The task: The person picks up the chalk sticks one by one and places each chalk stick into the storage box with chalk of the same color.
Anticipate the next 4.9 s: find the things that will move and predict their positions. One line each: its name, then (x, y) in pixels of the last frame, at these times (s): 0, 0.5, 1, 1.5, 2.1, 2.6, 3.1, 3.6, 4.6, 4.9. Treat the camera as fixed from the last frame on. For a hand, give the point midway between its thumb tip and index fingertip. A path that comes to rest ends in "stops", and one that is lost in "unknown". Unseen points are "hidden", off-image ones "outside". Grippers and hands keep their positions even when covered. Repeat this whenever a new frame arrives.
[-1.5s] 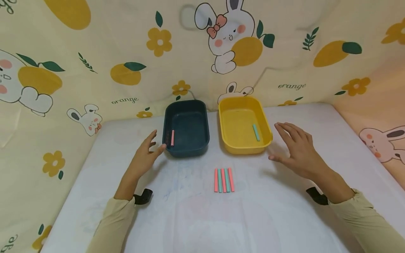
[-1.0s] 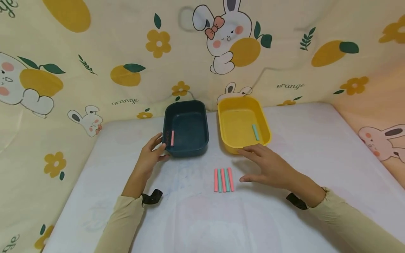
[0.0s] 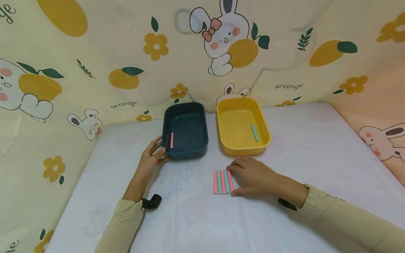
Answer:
pink chalk stick: (230, 181) (231, 180) (229, 172) (226, 167) (221, 158) (219, 152) (212, 151) (203, 147) (194, 140) (190, 140)
right hand: (233, 181) (233, 180) (233, 173) (230, 168) (224, 158) (220, 154) (215, 151) (206, 148) (198, 141) (193, 141)

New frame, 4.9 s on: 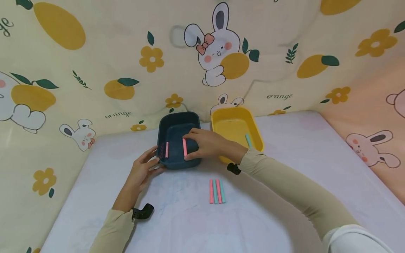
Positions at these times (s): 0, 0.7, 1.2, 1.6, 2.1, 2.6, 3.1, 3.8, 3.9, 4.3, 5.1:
pink chalk stick: (185, 148) (178, 147) (171, 147) stops
right hand: (188, 149) (181, 148) (173, 148) (171, 147) (173, 150) (172, 149) (179, 146) (210, 171) (214, 175) (221, 181) (222, 191)

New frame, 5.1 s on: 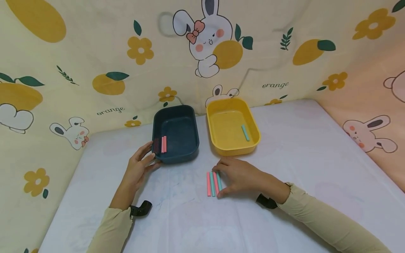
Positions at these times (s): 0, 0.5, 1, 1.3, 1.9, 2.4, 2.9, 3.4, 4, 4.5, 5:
pink chalk stick: (216, 183) (216, 183) (216, 183) (216, 182) (215, 175) (212, 169) (210, 163) (207, 157) (201, 151) (196, 148) (196, 141)
right hand: (220, 184) (220, 185) (219, 185) (219, 184) (218, 176) (216, 169) (213, 164) (211, 157) (204, 152) (200, 148) (200, 142)

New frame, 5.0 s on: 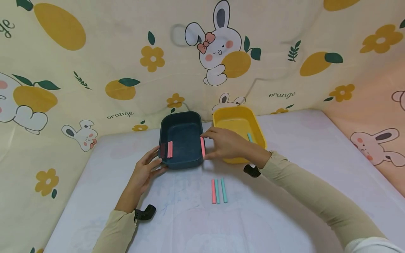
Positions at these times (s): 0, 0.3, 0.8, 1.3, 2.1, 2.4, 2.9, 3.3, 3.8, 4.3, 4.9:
pink chalk stick: (203, 147) (203, 144) (202, 142) (191, 143) (177, 149) (177, 148) (173, 149) stops
right hand: (206, 148) (206, 145) (204, 142) (195, 144) (181, 149) (180, 149) (176, 150) (176, 150) (182, 149) (196, 152) (211, 180)

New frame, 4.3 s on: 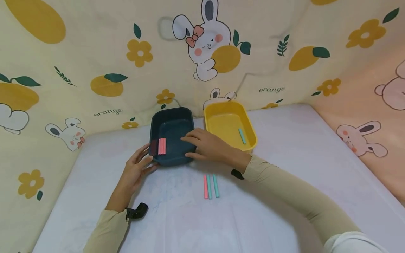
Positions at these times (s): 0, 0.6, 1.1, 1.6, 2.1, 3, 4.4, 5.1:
pink chalk stick: (206, 186) (206, 186) (206, 186) (206, 187) (205, 187) (200, 172) (187, 158) (177, 147)
right hand: (188, 149) (203, 177) (207, 186) (209, 187) (208, 187) (203, 172) (191, 158) (181, 147)

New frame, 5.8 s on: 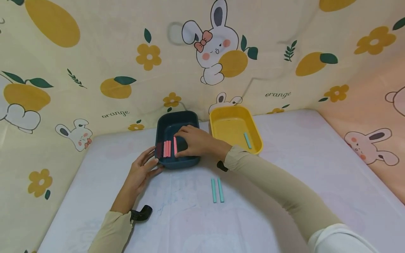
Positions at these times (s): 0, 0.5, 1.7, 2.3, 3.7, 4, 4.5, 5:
left hand: (160, 152) (160, 153) (160, 152) (160, 152) (161, 153) (161, 152) (155, 148) (208, 170)
right hand: (179, 146) (176, 149) (174, 148) (177, 144) (259, 141) stops

